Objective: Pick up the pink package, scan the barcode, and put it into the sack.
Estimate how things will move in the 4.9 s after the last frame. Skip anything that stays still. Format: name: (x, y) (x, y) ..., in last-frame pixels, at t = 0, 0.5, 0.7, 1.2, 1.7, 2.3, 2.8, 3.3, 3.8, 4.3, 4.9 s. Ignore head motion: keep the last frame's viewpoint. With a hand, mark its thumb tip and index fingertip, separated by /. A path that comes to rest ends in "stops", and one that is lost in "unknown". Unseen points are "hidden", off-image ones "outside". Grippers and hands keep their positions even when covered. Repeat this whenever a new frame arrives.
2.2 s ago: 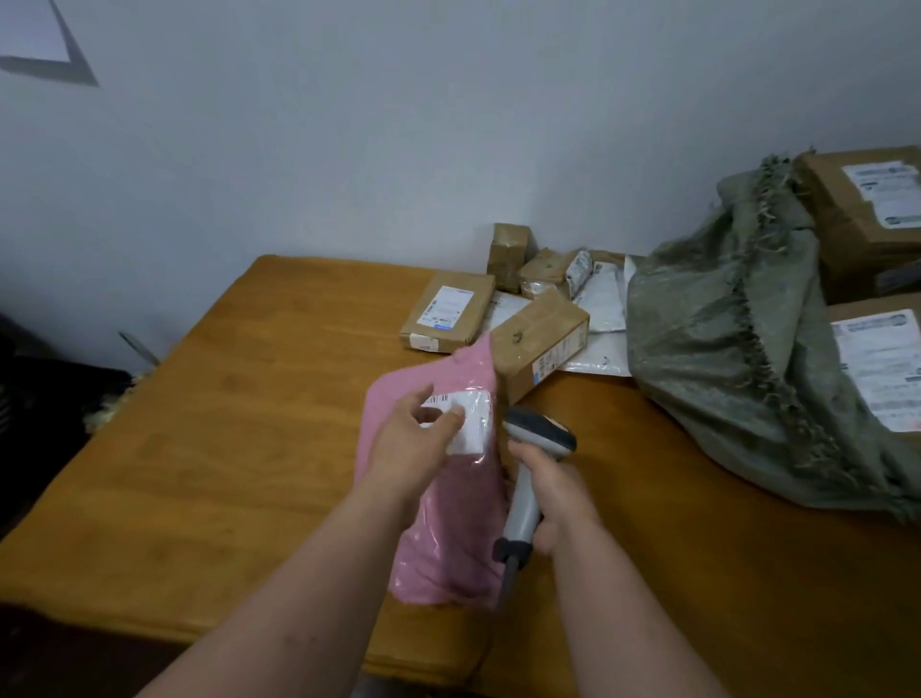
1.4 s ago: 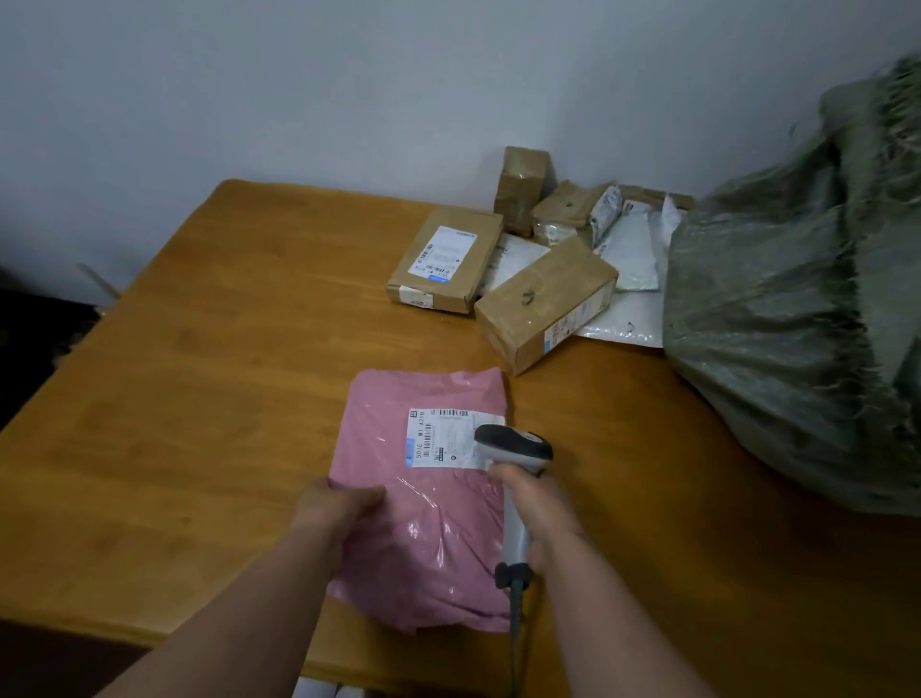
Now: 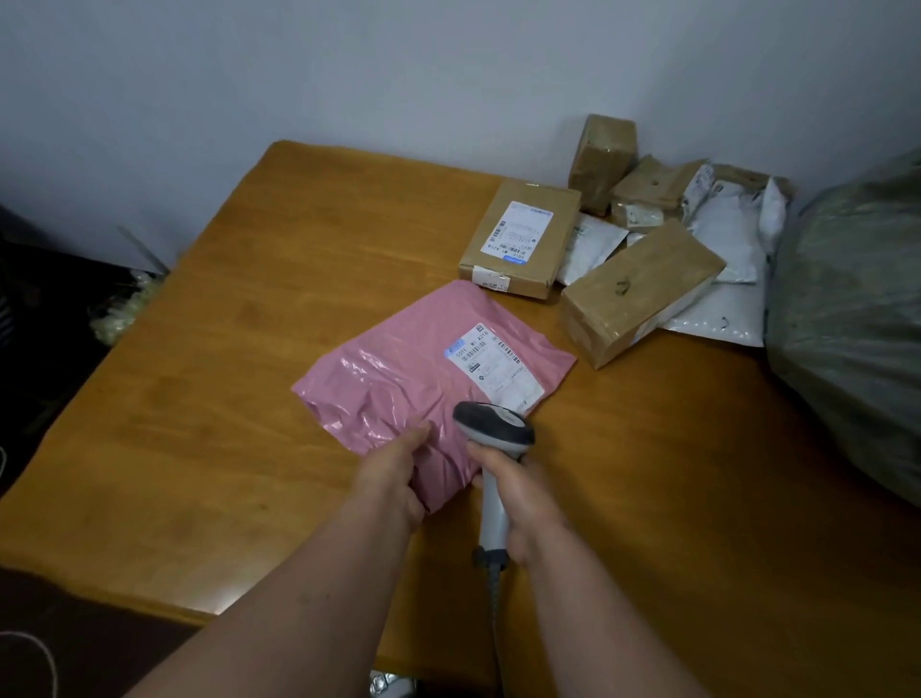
pink plastic package: (432, 381) (385, 350) (375, 339) (383, 332) (393, 339) (416, 306) (710, 167) outside hidden outside outside
handheld barcode scanner: (494, 458) (523, 394) (535, 388) (553, 400) (578, 412) (632, 414) outside outside outside outside outside
left hand: (439, 426)/(439, 439) (360, 411)/(353, 415) (349, 406)/(341, 410) (352, 406)/(335, 415) (363, 413)/(357, 409) (394, 396)/(388, 406) (654, 312)/(662, 306) outside unknown
right hand: (459, 442)/(469, 445) (494, 407)/(502, 405) (507, 406)/(507, 396) (532, 426)/(561, 421) (551, 437)/(582, 435) (592, 438)/(613, 436) (913, 423)/(868, 349) outside outside outside outside

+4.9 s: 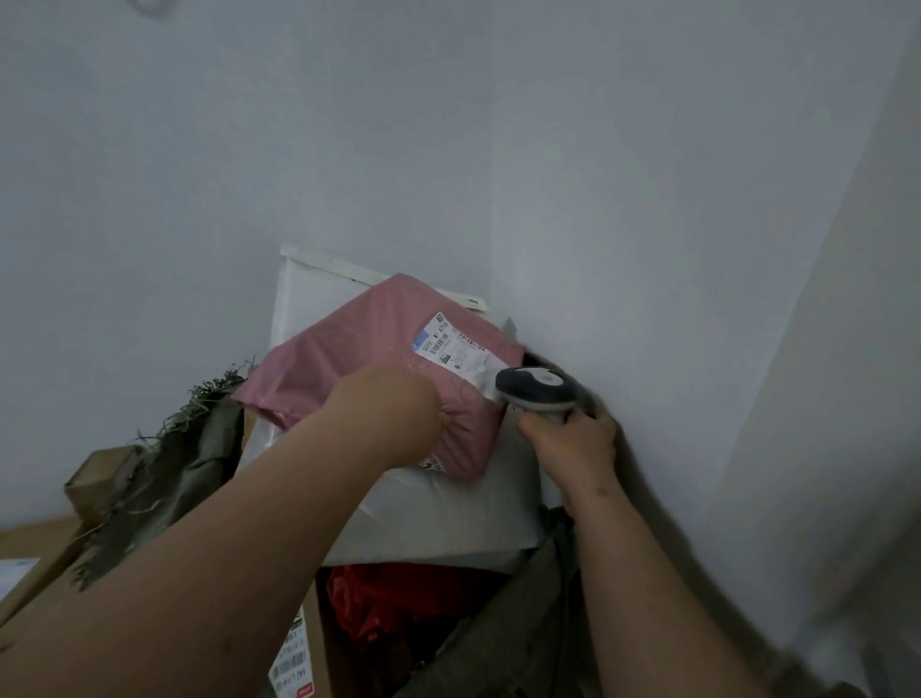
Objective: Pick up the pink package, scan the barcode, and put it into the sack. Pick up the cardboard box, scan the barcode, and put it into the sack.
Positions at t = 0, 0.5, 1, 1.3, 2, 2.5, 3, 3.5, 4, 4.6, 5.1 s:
pink plastic package: (396, 353) (384, 361) (431, 376) (398, 419) stops
handheld barcode scanner: (538, 406) (549, 388) (545, 296) (518, 337) (446, 327) (443, 423) (411, 426) (352, 445) outside outside outside
green woven sack: (417, 604) (454, 602) (429, 581) (440, 599) (332, 582) (355, 604) (371, 609) (335, 571) (410, 542) (420, 544) (460, 548)
large white padded envelope: (403, 461) (403, 461) (403, 461) (324, 461) (366, 441) (332, 471) stops
left hand: (438, 405)/(418, 415) (442, 415)/(429, 419) (483, 473)/(500, 452) (331, 374)/(257, 306) (403, 461)/(347, 391) (308, 474)/(248, 412) (192, 598)/(200, 598) outside outside/(59, 618) outside outside
right hand: (520, 409)/(546, 404) (523, 389)/(522, 393) (514, 296)/(514, 302) (487, 340)/(483, 340) (415, 333)/(420, 326) (410, 434)/(415, 430) (381, 438)/(389, 456) (319, 457)/(331, 470) outside outside outside

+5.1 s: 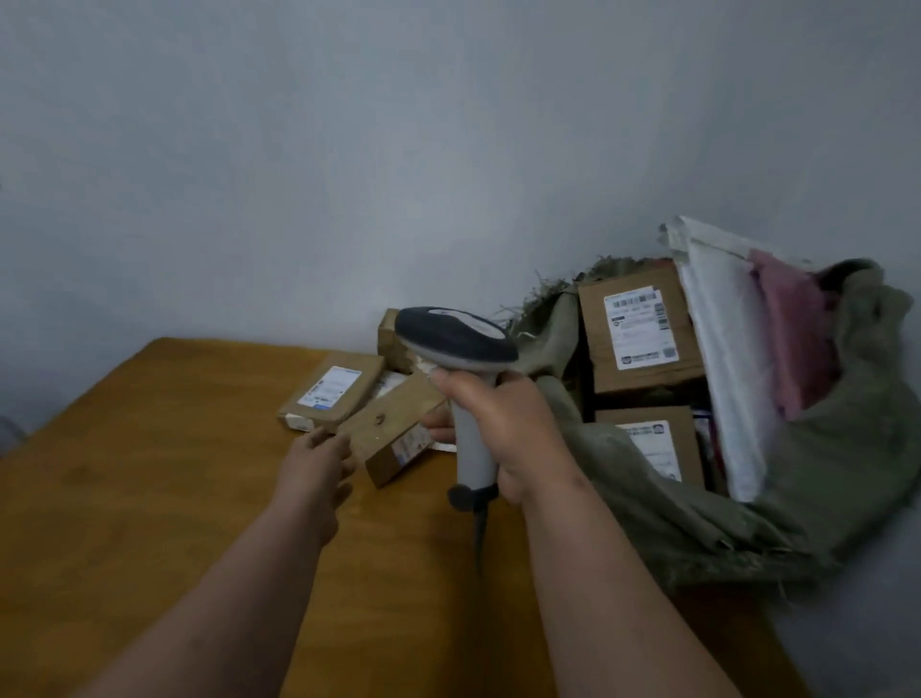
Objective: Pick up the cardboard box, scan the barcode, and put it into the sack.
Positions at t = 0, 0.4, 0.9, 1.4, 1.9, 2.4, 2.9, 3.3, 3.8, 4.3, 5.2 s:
handheld barcode scanner: (465, 381) (405, 432) (429, 446) (424, 436) (340, 408) (303, 415) (318, 432) (316, 437) (317, 438) (318, 433) (332, 446)
long cardboard box: (393, 427) (393, 427) (406, 411) (375, 418) (318, 413) (280, 408) (278, 407) (272, 404) (275, 409) (284, 417) (293, 423)
left hand: (344, 431)/(331, 426) (309, 424)/(282, 418) (394, 448)/(364, 394) (370, 423)/(347, 424) (298, 431)/(289, 422) (262, 442)/(245, 422) (265, 444)/(243, 426) (259, 443)/(238, 424) (262, 448)/(236, 430) (267, 457)/(243, 436) (279, 469)/(249, 441)
right hand: (429, 375)/(436, 372) (382, 422)/(387, 429) (412, 435)/(419, 439) (407, 426)/(414, 428) (319, 407)/(318, 390) (277, 420)/(270, 402) (285, 438)/(292, 428) (286, 446)/(288, 438) (285, 444)/(287, 436) (289, 437)/(288, 435) (302, 450)/(300, 448)

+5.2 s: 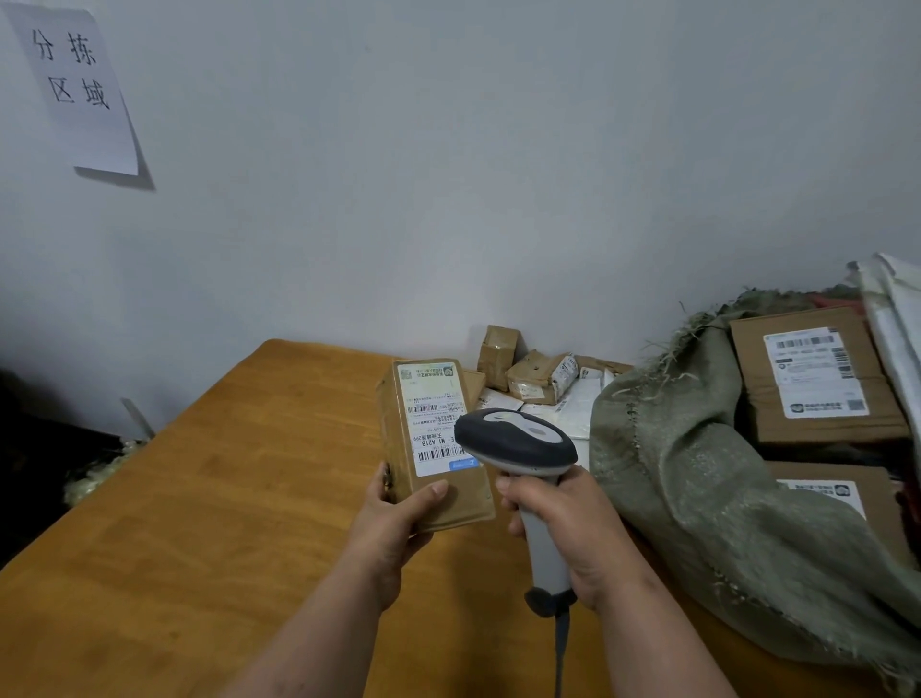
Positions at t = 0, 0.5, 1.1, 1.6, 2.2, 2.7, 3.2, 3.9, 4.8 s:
handheld barcode scanner: (527, 481) (572, 484) (866, 533) outside outside (749, 474) (461, 423) (447, 404) (305, 409)
long cardboard box: (436, 442) (468, 418) (645, 379) (818, 330) (820, 411) (794, 461) stops
flat cardboard box: (472, 386) (472, 386) (472, 386) (472, 386) (472, 386) (472, 386) (472, 386) (428, 390) (284, 386)
green woven sack: (741, 496) (741, 496) (741, 496) (843, 517) (811, 507) (775, 497) stops
left hand: (452, 494)/(397, 456) (481, 479)/(432, 428) (665, 451)/(584, 378) (863, 353)/(746, 340) (838, 425)/(808, 421) (575, 404)/(569, 393) (342, 440)/(346, 436) (393, 408)/(376, 402) (254, 426)/(257, 420)
right hand: (493, 481)/(495, 480) (529, 480)/(534, 464) (804, 519)/(839, 512) outside/(914, 535) outside/(910, 490) (709, 457)/(699, 456) (434, 406)/(437, 415) (433, 392)/(443, 397) (289, 401)/(295, 395)

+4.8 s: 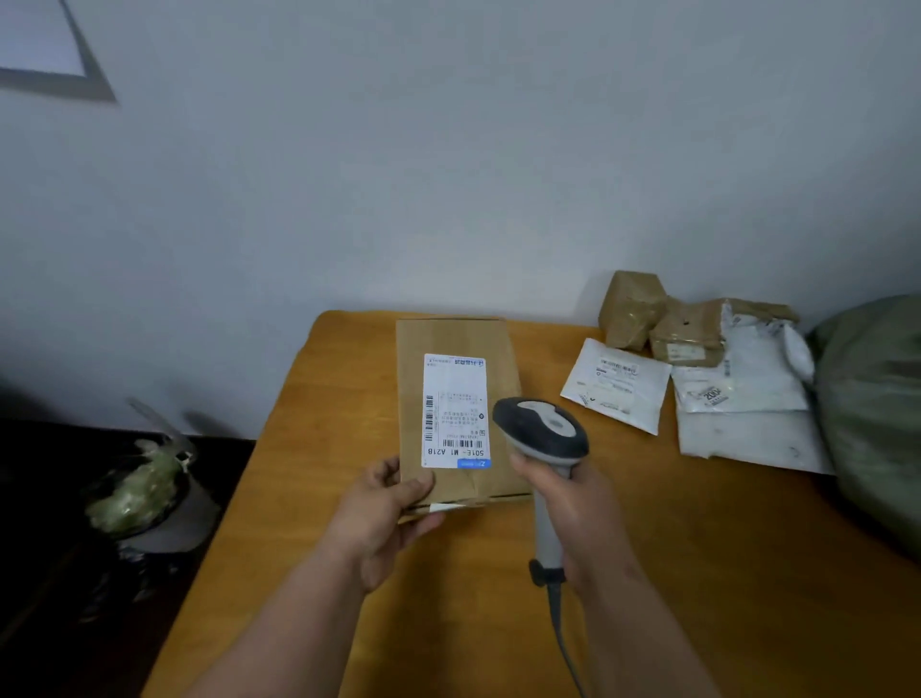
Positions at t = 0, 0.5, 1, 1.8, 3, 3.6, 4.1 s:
handheld barcode scanner: (544, 463) (626, 566) outside outside outside outside outside
flat cardboard box: (458, 413) (454, 400) (507, 466) (621, 525) outside outside outside
green woven sack: (871, 417) (871, 417) (871, 417) (871, 417) (871, 417) outside outside
left hand: (434, 479)/(424, 463) (446, 516)/(416, 475) (514, 628)/(468, 565) outside/(561, 626) outside outside outside
right hand: (507, 451)/(518, 442) (575, 603)/(568, 566) outside outside outside outside outside

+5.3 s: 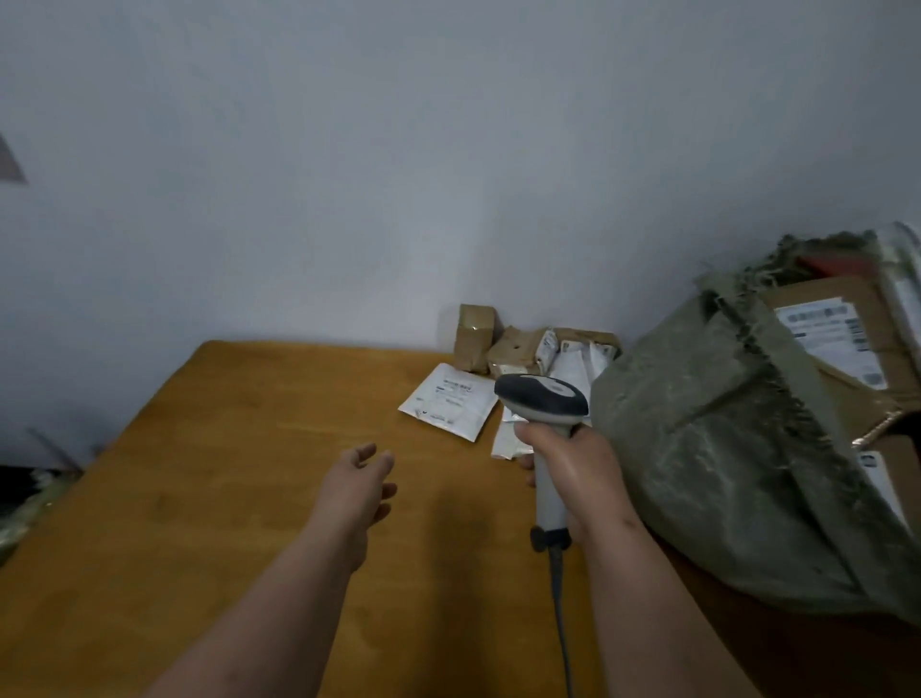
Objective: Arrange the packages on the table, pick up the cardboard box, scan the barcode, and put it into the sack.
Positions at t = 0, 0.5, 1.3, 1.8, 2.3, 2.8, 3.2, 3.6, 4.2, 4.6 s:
handheld barcode scanner: (544, 429) (503, 412) (482, 417) (525, 392) (513, 418) (478, 401) (526, 376) (507, 387) (517, 394) (507, 371)
white bubble mailer with orange logo: (452, 400) (452, 400) (430, 382) (337, 390) stops
white mailer marked 2004: (567, 374) (567, 374) (507, 368) (457, 369) (461, 366) (424, 379) (411, 365) stops
plain white bubble mailer: (511, 440) (511, 440) (545, 420) (481, 433) (483, 434) (447, 455) (455, 425) (448, 432) stops
white mailer with yellowish tape: hidden (568, 348) (568, 348) (551, 359) (541, 357) (490, 331) (501, 335) (469, 337) (467, 339) (437, 330)
crinkled white plastic mailer: hidden hidden hidden (528, 363) (516, 380) (526, 372) (497, 401) (469, 419) (483, 420) (449, 426)
small white mailer marked 2007: hidden hidden (557, 332) (557, 332) (557, 332) (557, 332) (557, 332) (557, 332) (556, 364) (487, 441)
left hand: (385, 446)/(374, 439) (411, 415)/(397, 409) (443, 416)/(441, 399) (435, 412)/(430, 390) (473, 428)/(476, 408) (436, 445)/(432, 424) (459, 406)/(456, 383) (453, 394)/(455, 376) (463, 395)/(466, 382) (434, 378)/(436, 364)
right hand: (514, 424)/(523, 429) (485, 415)/(490, 418) (472, 422)/(495, 411) (511, 399)/(516, 405) (501, 423)/(521, 408) (467, 411)/(475, 400) (512, 370)/(521, 384) (493, 388)/(496, 390) (505, 392)/(525, 402) (494, 373)/(494, 378)

